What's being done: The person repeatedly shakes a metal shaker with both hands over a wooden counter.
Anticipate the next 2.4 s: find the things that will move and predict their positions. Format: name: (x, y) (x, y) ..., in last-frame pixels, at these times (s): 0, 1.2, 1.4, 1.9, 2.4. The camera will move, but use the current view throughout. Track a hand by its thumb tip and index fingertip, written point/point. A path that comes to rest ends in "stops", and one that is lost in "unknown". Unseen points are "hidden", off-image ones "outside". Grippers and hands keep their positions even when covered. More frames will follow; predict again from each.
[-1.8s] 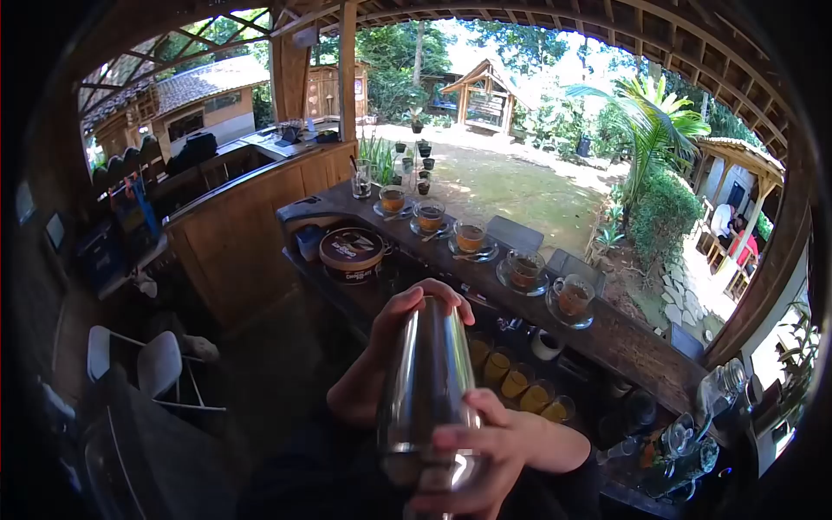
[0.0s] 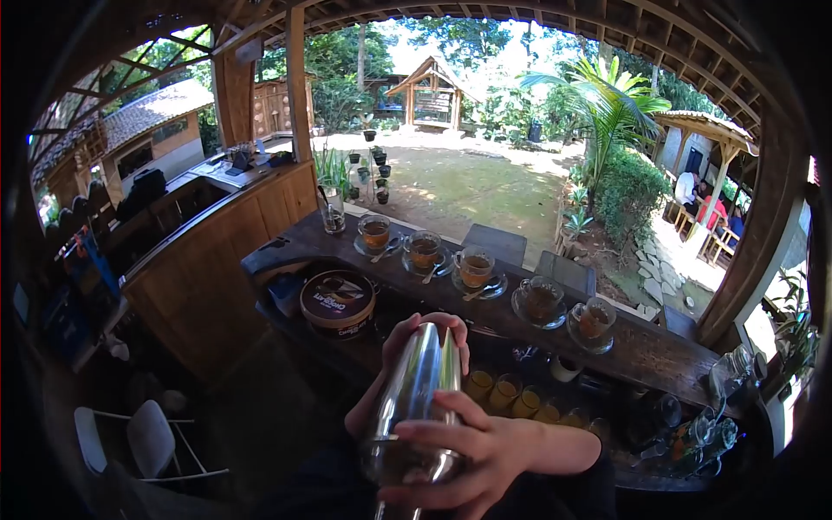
stainless steel cocktail shaker: (413, 409) outside outside (561, 506) (506, 470)
left hand: (415, 314)/(453, 319) (502, 459)/(534, 459) (528, 472)/(557, 473) (529, 469)/(552, 461) (468, 425)/(507, 426)
right hand: (429, 475)/(411, 496) outside outside outside outside

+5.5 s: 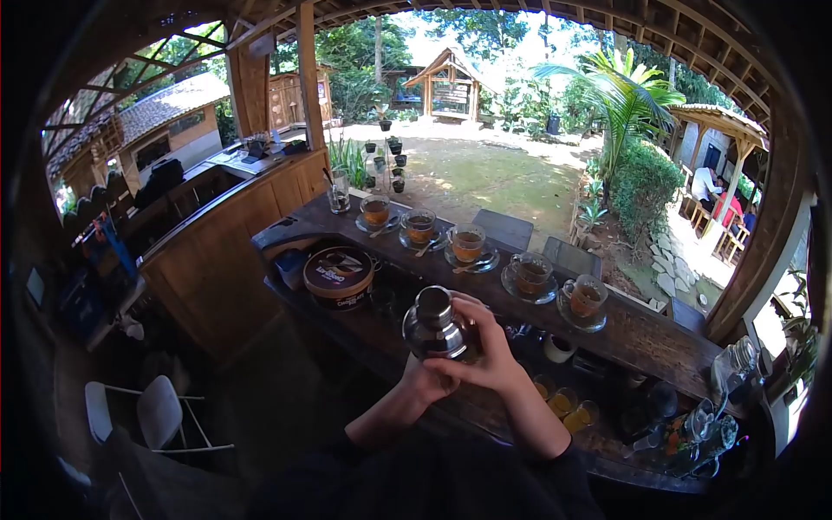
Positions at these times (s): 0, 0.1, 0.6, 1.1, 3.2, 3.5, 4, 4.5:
stainless steel cocktail shaker: (435, 328) (411, 337) (385, 342) (410, 410) (410, 317) (404, 356) (497, 380) (697, 456)
left hand: (423, 330)/(446, 323) (406, 315)/(431, 313) (386, 293)/(410, 297) (422, 310)/(449, 328) (403, 292)/(425, 295) (401, 271)/(432, 286) (483, 329)/(509, 326) (667, 411)/(675, 406)
right hand: (431, 379)/(444, 322) (412, 382)/(418, 337) (388, 398)/(373, 364) (428, 472)/(406, 490) (391, 355)/(400, 305) (409, 475)/(377, 420) (495, 434)/(515, 390) (665, 490)/(734, 493)

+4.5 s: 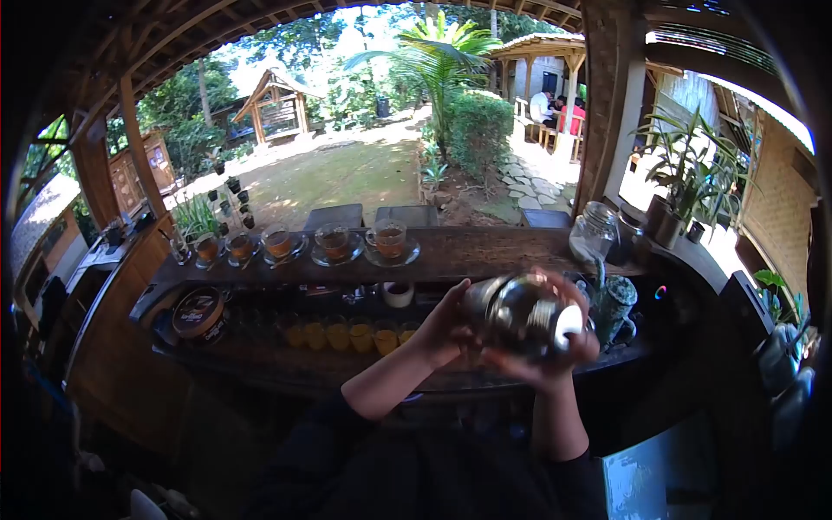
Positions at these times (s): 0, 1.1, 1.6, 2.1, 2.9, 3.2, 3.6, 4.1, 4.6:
stainless steel cocktail shaker: (523, 316) (628, 400) (519, 387) (525, 340) (617, 407) (668, 366) (684, 326) (615, 332) (374, 360)
left hand: (463, 290)/(489, 285) (633, 281)/(660, 298) (547, 270)/(582, 295) (509, 239)/(543, 269) (639, 274)/(662, 297) (645, 281)/(655, 300) (637, 278)/(647, 300) (582, 236)/(604, 262) (389, 205)/(449, 232)
right hand: (487, 362)/(578, 331) (573, 411)/(688, 444) (435, 405)/(527, 504) (470, 366)/(602, 381) (559, 430)/(597, 484) (631, 379)/(718, 412) (670, 350)/(742, 354) (561, 365)/(684, 352) (368, 389)/(471, 445)

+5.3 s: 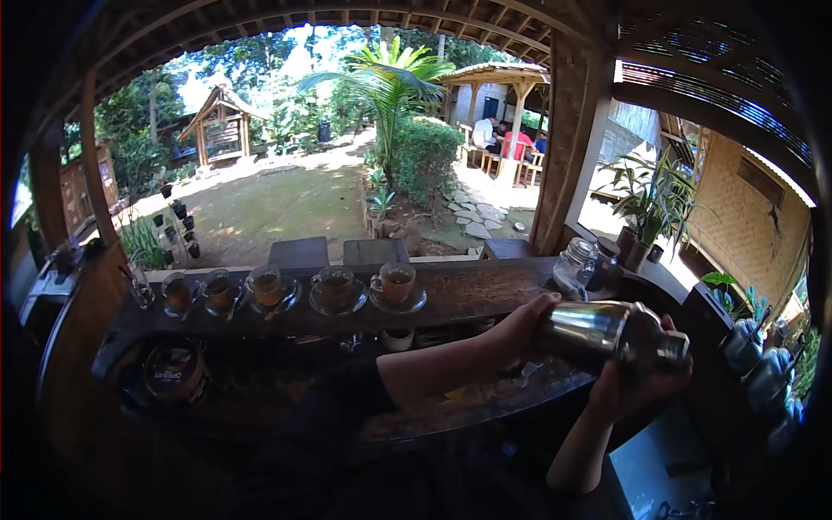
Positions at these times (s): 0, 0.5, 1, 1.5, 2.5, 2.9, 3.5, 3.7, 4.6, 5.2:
stainless steel cocktail shaker: (608, 334) (678, 355) (700, 391) (641, 411) (261, 455) (346, 496) (360, 472) outside (223, 489) (269, 442)
left hand: (561, 298)/(574, 318) (647, 314)/(651, 326) (685, 317)/(689, 330) (630, 304)/(640, 321) (223, 353)/(250, 349) (262, 405)/(299, 392) (339, 464)/(363, 446) (338, 496)/(375, 477) (171, 391)/(197, 387) (235, 372)/(262, 362)
right hand: (608, 371)/(685, 352) (675, 395)/(719, 364) (693, 407)/(742, 367) (627, 427)/(707, 377) outside outside outside outside outside (307, 501)/(292, 512)

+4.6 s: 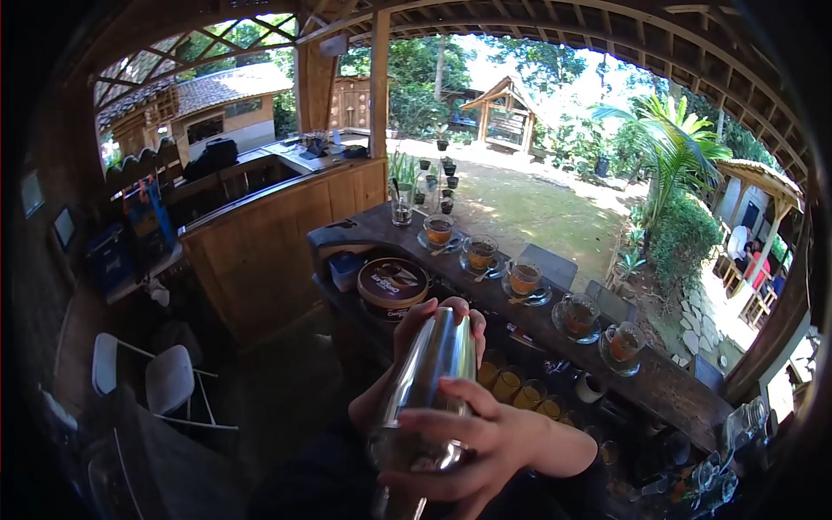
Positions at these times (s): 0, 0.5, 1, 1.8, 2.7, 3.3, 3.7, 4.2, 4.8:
stainless steel cocktail shaker: (426, 396) (487, 390) (566, 424) (614, 504) (512, 400) (563, 347) (598, 408) (637, 454) (594, 490)
left hand: (434, 299)/(464, 313) (488, 323)/(516, 331) (534, 392)/(558, 399) (605, 428)/(629, 441) (499, 315)/(533, 325) (532, 335)/(555, 338) (571, 383)/(594, 384) (602, 437)/(627, 441) (574, 386)/(609, 399)
right hand: (433, 479)/(420, 502) (481, 452)/(491, 450) (564, 486)/(602, 455) outside (508, 459)/(524, 478) (540, 387)/(597, 354) (589, 466)/(623, 461) (616, 499)/(671, 463) outside

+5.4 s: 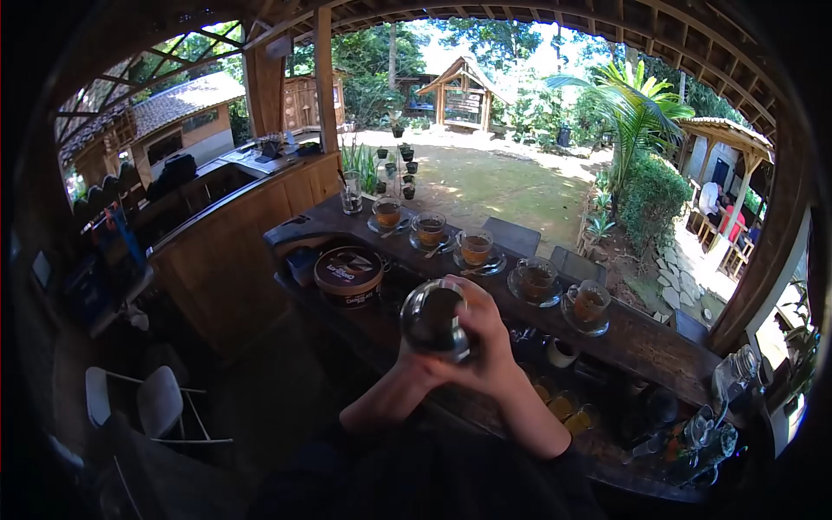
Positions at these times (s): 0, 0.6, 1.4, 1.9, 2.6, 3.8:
stainless steel cocktail shaker: (437, 321) (476, 365) (597, 432) (567, 431) (383, 354) (462, 485)
left hand: (432, 308)/(461, 310) (477, 305)/(509, 315) (570, 416)/(592, 401) (534, 381)/(564, 382) (391, 296)/(418, 298) (445, 394)/(487, 397)
right hand: (427, 372)/(449, 333) (469, 420)/(487, 404) (588, 484)/(628, 465) (559, 503)/(604, 504) (377, 401)/(368, 386) outside

